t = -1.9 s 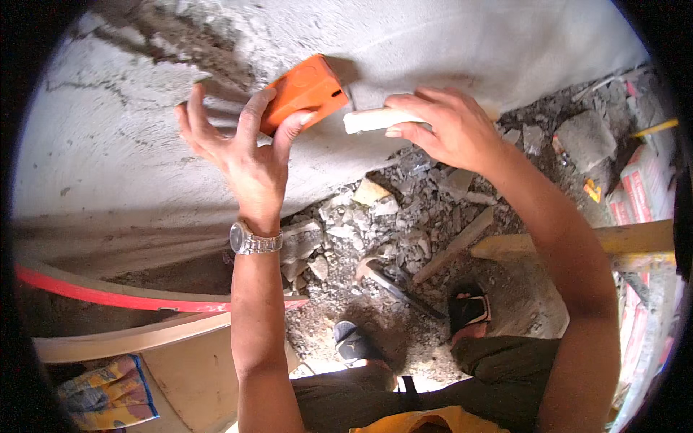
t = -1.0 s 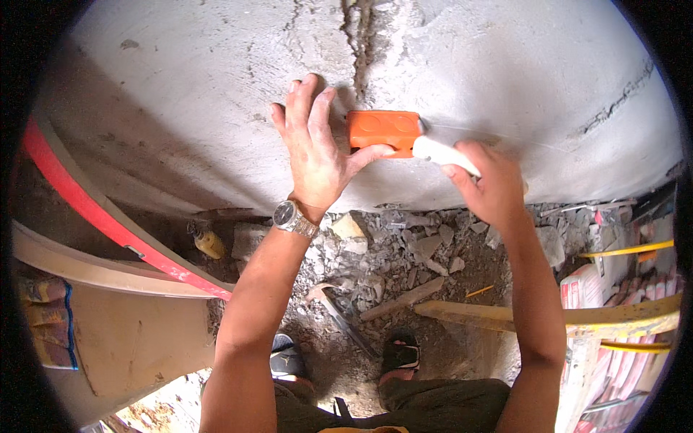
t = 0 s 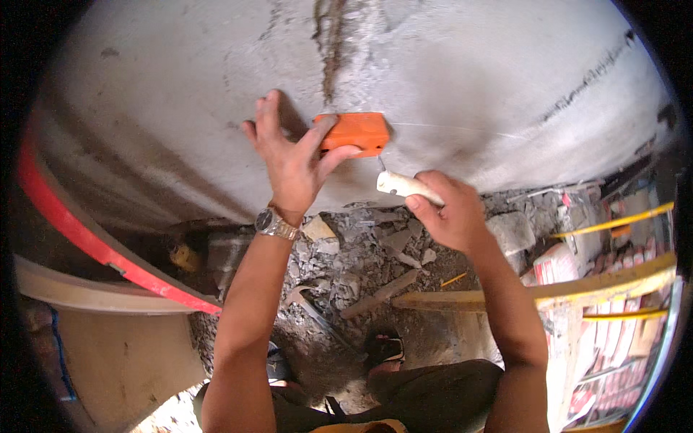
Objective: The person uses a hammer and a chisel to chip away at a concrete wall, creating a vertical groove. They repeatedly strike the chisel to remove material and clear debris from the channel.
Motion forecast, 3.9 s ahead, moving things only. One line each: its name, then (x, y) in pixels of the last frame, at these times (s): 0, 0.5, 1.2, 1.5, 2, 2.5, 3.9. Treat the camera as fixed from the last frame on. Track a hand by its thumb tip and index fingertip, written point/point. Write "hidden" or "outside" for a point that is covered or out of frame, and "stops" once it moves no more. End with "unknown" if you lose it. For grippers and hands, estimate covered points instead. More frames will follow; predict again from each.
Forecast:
orange plastic electrical box: (353, 132) (354, 132) (385, 231) (374, 241) (385, 225) (428, 139) (424, 128)
white pipe scriber with nail: (424, 193) (396, 179) (412, 247) (401, 254) (407, 241) (444, 176) (445, 168)
left hand: (354, 153)/(331, 118) (352, 152)/(328, 119) (313, 286)/(307, 264) (282, 272)/(272, 257) (283, 273)/(272, 260) (420, 153)/(413, 150) (435, 135)/(418, 138)
right hand: (409, 198)/(420, 183) (387, 142)/(378, 152) (407, 221)/(400, 223) (391, 228)/(387, 233) (405, 211)/(395, 220) (461, 138)/(445, 136) (459, 130)/(445, 133)

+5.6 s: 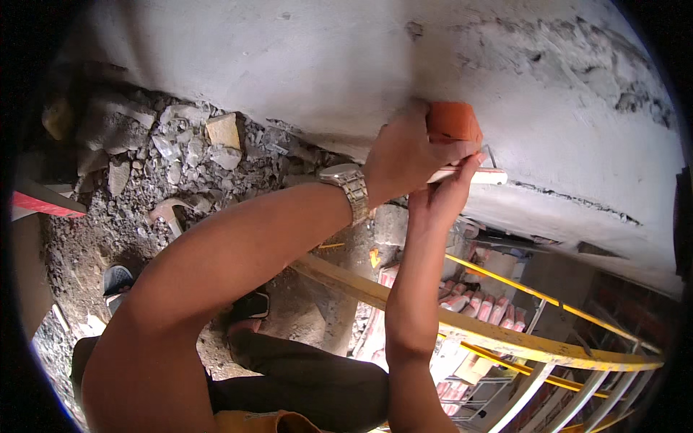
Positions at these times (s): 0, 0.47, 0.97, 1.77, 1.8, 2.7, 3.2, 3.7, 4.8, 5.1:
orange plastic electrical box: (453, 124) (454, 125) (454, 125) (454, 124) (454, 124) (449, 124) (452, 120) (440, 112) (435, 101) (436, 105)
white pipe scriber with nail: (460, 175) (482, 176) (483, 176) (483, 175) (483, 175) (438, 166) (427, 166) (404, 172) (386, 186) (386, 192)
left hand: (472, 151)/(432, 117) (470, 154)/(430, 122) (470, 156)/(430, 124) (473, 157)/(430, 121) (472, 156)/(430, 121) (468, 132)/(443, 125) (468, 119)/(436, 105) (464, 112)/(438, 85) (467, 108)/(431, 78) (466, 113)/(431, 81)
right hand: (484, 159)/(461, 134) (485, 161)/(458, 139) (486, 161)/(460, 136) (484, 160)/(460, 134) (484, 159)/(460, 134) (473, 148)/(454, 132) (472, 155)/(442, 131) (431, 172)/(413, 160) (417, 164)/(396, 148) (418, 171)/(396, 155)

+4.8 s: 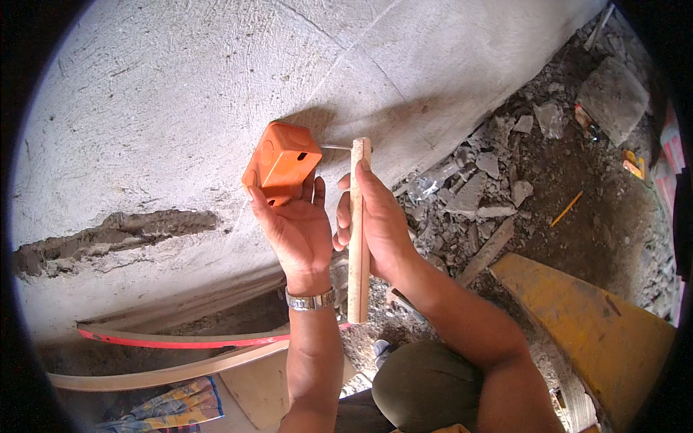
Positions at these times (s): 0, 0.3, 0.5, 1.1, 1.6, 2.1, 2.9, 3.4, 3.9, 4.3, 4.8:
orange plastic electrical box: (281, 161) (284, 160) (285, 158) (294, 149) (296, 151) (295, 155) (296, 151) (303, 146) (302, 143) (296, 150) (289, 155)
white pipe scriber with nail: (360, 229) (369, 229) (375, 228) (291, 189) (266, 164) (270, 153) (268, 160) (311, 99) (368, 86) (360, 129) (347, 130)
left hand: (243, 195)/(269, 162) (247, 192)/(272, 160) (252, 194)/(276, 160) (280, 164)/(305, 146) (293, 156)/(315, 141) (298, 155)/(313, 147) (298, 154)/(313, 143) (298, 155)/(309, 145) (294, 161)/(311, 148) (281, 170)/(303, 152) (263, 185)/(291, 155)
right hand: (369, 162)/(343, 188) (379, 162)/(354, 186) (389, 167)/(365, 181) (279, 214)/(292, 167) (263, 196)/(269, 157) (271, 187)/(274, 149) (267, 192)/(274, 158) (292, 120)/(321, 89) (343, 85)/(374, 86) (327, 106)/(353, 116) (328, 118)/(338, 122)

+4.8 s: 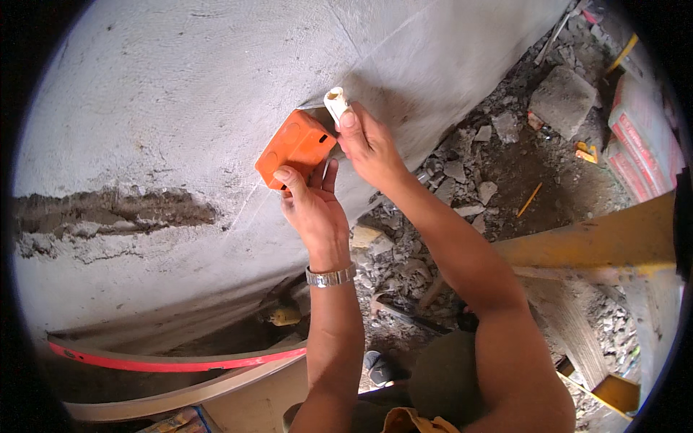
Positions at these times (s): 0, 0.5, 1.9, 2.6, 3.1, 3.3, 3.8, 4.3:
orange plastic electrical box: (296, 149) (291, 152) (294, 152) (308, 141) (303, 139) (300, 143) (304, 143) (305, 135)
white pipe scriber with nail: (351, 128) (360, 135) (360, 142) (387, 162) (282, 157) (277, 156) (260, 152) (243, 154)
left hand: (275, 172)/(293, 154) (270, 176)/(286, 155) (270, 174)/(284, 152) (310, 150)/(307, 151) (333, 146)/(310, 144) (323, 146)/(309, 146) (321, 143)/(315, 139) (321, 133)/(315, 133)
right hand: (341, 113)/(339, 124) (351, 131)/(356, 135) (351, 139)/(354, 144) (374, 154)/(373, 130) (300, 198)/(290, 173) (299, 194)/(286, 171) (291, 185)/(278, 165) (276, 188)/(267, 163)

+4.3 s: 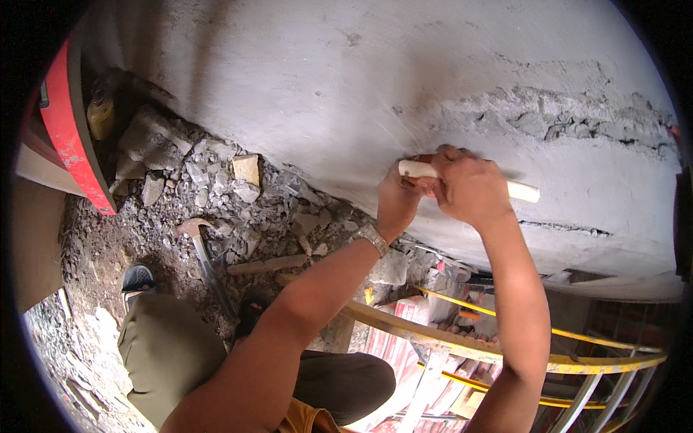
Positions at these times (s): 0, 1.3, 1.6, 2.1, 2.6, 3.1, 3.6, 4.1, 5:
orange plastic electrical box: (420, 161) (423, 171) (421, 162) (425, 173) (423, 170) (440, 179) (425, 172) (423, 163) (424, 169)
white pipe scriber with nail: (470, 180) (485, 199) (464, 187) (485, 207) (418, 208) (403, 190) (396, 195) (389, 177) (396, 179)
left hand: (429, 182)/(422, 170) (425, 185)/(419, 172) (425, 185)/(421, 172) (429, 184)/(417, 172) (424, 180)/(404, 166) (419, 191)/(446, 190) (412, 169)/(432, 182) (415, 167)/(433, 173) (416, 169)/(434, 176)
right hand: (432, 181)/(441, 168) (446, 195)/(456, 179) (425, 186)/(431, 170) (478, 206)/(483, 208) (438, 194)/(428, 191) (426, 175)/(415, 175) (416, 187)/(406, 184) (401, 187)/(393, 162) (410, 193)/(402, 162)

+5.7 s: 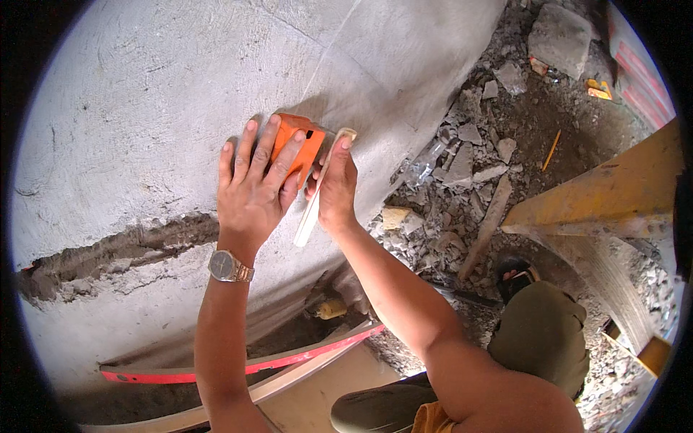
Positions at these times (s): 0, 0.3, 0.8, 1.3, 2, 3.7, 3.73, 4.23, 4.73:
orange plastic electrical box: (295, 147) (296, 150) (295, 151) (301, 146) (387, 234) (382, 280) (382, 280) (383, 282) (388, 281)
white pipe scriber with nail: (323, 187) (323, 188) (320, 183) (300, 276) (426, 243) (474, 250) (475, 249) (477, 253) (483, 249)
right hand: (349, 140)/(321, 162) (347, 139)/(318, 160) (340, 139)/(313, 156) (296, 235)/(293, 253) (419, 209)/(423, 214) (485, 260)/(477, 244) (485, 260)/(477, 243) (487, 262)/(478, 246) (496, 258)/(488, 245)

